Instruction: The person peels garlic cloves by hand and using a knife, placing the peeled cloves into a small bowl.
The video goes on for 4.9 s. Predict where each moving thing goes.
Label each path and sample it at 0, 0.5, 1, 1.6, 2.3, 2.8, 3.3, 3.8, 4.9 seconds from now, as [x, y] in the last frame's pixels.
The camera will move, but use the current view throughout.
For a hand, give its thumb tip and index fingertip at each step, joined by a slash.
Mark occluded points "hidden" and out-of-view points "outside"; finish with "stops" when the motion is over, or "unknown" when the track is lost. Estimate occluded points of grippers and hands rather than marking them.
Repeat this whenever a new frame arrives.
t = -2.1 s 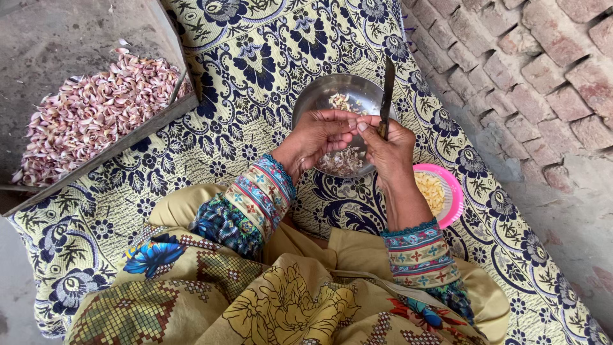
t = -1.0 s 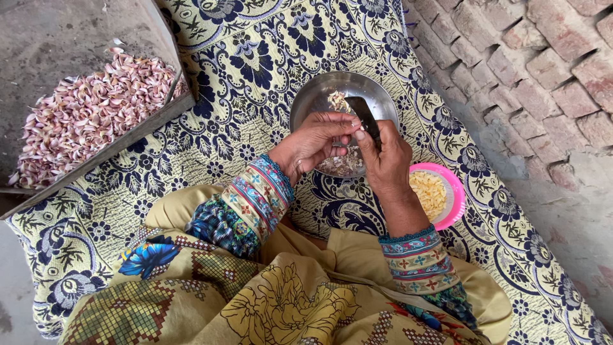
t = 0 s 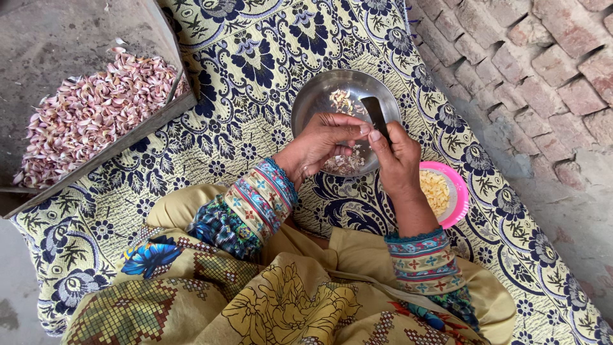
dark-bladed knife: [378, 122] [381, 134] [392, 120] [402, 117] [391, 120] [395, 124] [395, 126] [390, 131] [447, 174]
left hand: [363, 129]/[366, 131] [358, 125]/[364, 123] [362, 128]/[362, 131] [362, 134]/[367, 128] [362, 135]/[359, 135] [359, 136]/[356, 135] [360, 142]/[359, 139] [360, 138]/[354, 136] [316, 120]/[320, 123]
right hand: [374, 132]/[373, 140] [368, 142]/[378, 133] [372, 131]/[374, 125] [377, 130]/[380, 126] [372, 135]/[371, 130] [370, 139]/[373, 131] [373, 141]/[374, 135] [372, 143]/[371, 134] [434, 183]/[434, 183]

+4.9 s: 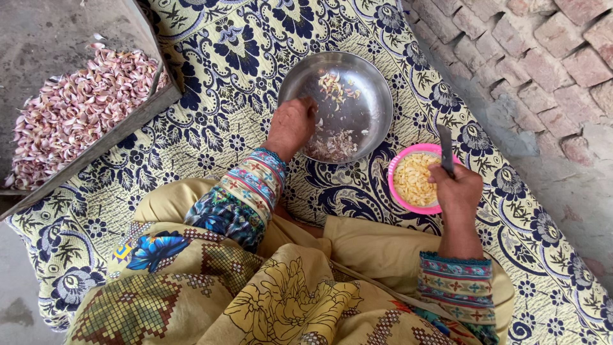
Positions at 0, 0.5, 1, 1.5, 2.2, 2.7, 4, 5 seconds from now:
dark-bladed knife: [447, 158] [395, 118] stops
left hand: [308, 109]/[313, 111] [323, 124]/[325, 104] [332, 108]/[342, 85] [353, 108]/[357, 91] [338, 88]/[341, 82] [320, 71]/[324, 79] [349, 137]/[349, 138] [326, 101]/[330, 98]
right hand: [434, 167]/[434, 167] [378, 124]/[381, 107] [376, 135]/[391, 118] [378, 131]/[392, 114] stops

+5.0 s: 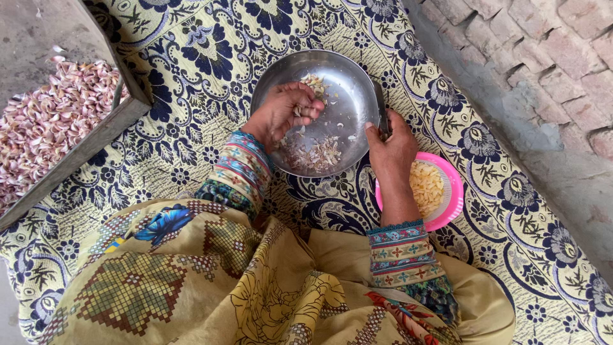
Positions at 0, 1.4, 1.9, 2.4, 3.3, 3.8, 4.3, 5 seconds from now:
left hand: [309, 99]/[313, 96] [324, 142]/[317, 137] [327, 142]/[319, 133] [316, 137]/[315, 133] [317, 100]/[325, 95] [309, 69]/[313, 71] [326, 93]/[325, 88] [330, 73]/[321, 67]

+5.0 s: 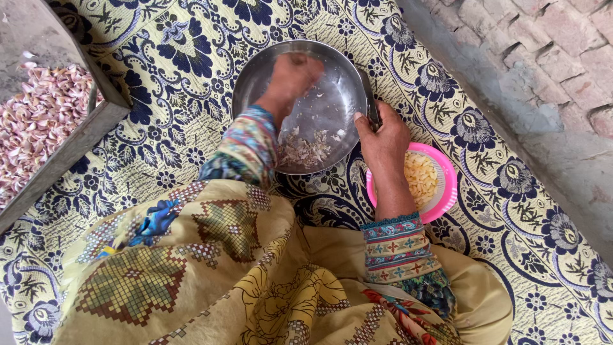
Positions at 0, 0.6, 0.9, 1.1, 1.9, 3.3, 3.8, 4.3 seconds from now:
dark-bladed knife: [371, 104] [375, 106] [374, 106] [375, 106] [381, 106] [369, 133] [368, 127] [342, 75]
small garlic clove: hidden hidden hidden hidden [302, 105] [347, 133] [331, 133] [309, 80]
left hand: [319, 67]/[311, 61] [300, 121]/[297, 120] [297, 129]/[296, 126] [298, 129]/[297, 129] [299, 94]/[303, 94] [342, 126]/[346, 128] [327, 129]/[331, 125] [315, 78]/[316, 78]
right hand: [359, 118]/[368, 107] [362, 120]/[373, 110] [362, 120]/[373, 108] [361, 119]/[371, 109] [366, 119]/[375, 107] [351, 138]/[349, 134] [341, 135]/[343, 133] [325, 93]/[325, 94]

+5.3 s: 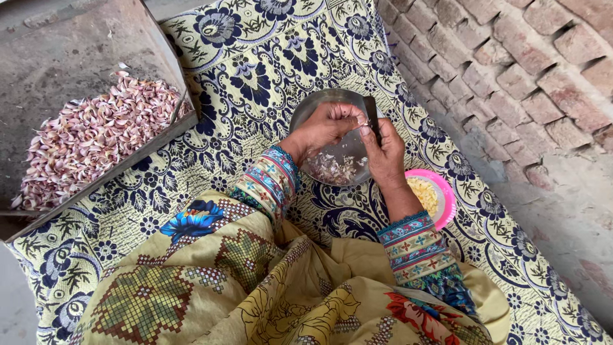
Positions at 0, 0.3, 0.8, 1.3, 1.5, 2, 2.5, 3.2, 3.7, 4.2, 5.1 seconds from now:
dark-bladed knife: [374, 122] [371, 123] [371, 126] [372, 125] [372, 125] [366, 136] [388, 125] [389, 128] [393, 126] [391, 130] [384, 135]
small garlic clove: [363, 123] [363, 125] [363, 126] [363, 127] [362, 125] [353, 122] [356, 118] [365, 131] [366, 133] [364, 134] [362, 141]
left hand: [361, 120]/[366, 122] [362, 120]/[363, 125] [362, 123]/[363, 128] [361, 126]/[362, 127] [363, 124]/[362, 126] [350, 124]/[357, 116] [353, 119]/[355, 119] [360, 133]/[361, 131] [359, 134]/[361, 133] [360, 137]/[358, 135] [357, 143]/[356, 142]
right hand: [364, 129]/[364, 129] [362, 128]/[364, 131] [362, 130]/[364, 136] [365, 131]/[366, 135] [364, 129]/[366, 135] [353, 140]/[358, 141] [365, 131]/[369, 128] [369, 133]/[370, 129] [371, 132]/[370, 129] [368, 134]/[368, 130] [366, 142]/[366, 139]

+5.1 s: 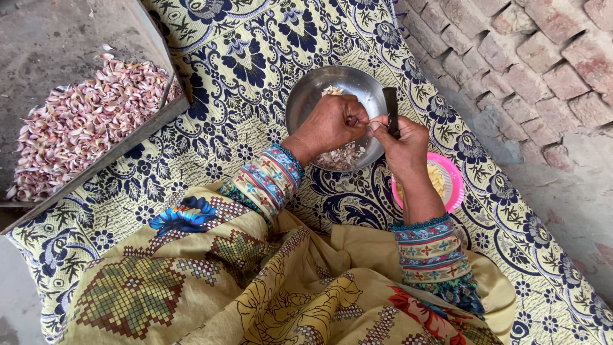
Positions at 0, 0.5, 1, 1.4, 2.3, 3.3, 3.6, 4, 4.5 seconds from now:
dark-bladed knife: [393, 117] [396, 117] [397, 121] [393, 124] [402, 127] [397, 125] [396, 128] [383, 160] [453, 169]
left hand: [363, 127]/[362, 126] [364, 126]/[364, 125] [367, 132]/[363, 130] [365, 136]/[362, 132] [367, 132]/[366, 127] [364, 123]/[364, 123] [366, 128]/[363, 126] [356, 126]/[354, 126] [334, 133]/[332, 132]
right hand: [373, 125]/[373, 122] [376, 125]/[375, 121] [375, 128]/[374, 123] [374, 130]/[374, 128] [381, 124]/[381, 121] [372, 126]/[372, 121] [371, 129]/[372, 123] [377, 136]/[376, 128] [429, 179]/[432, 175]

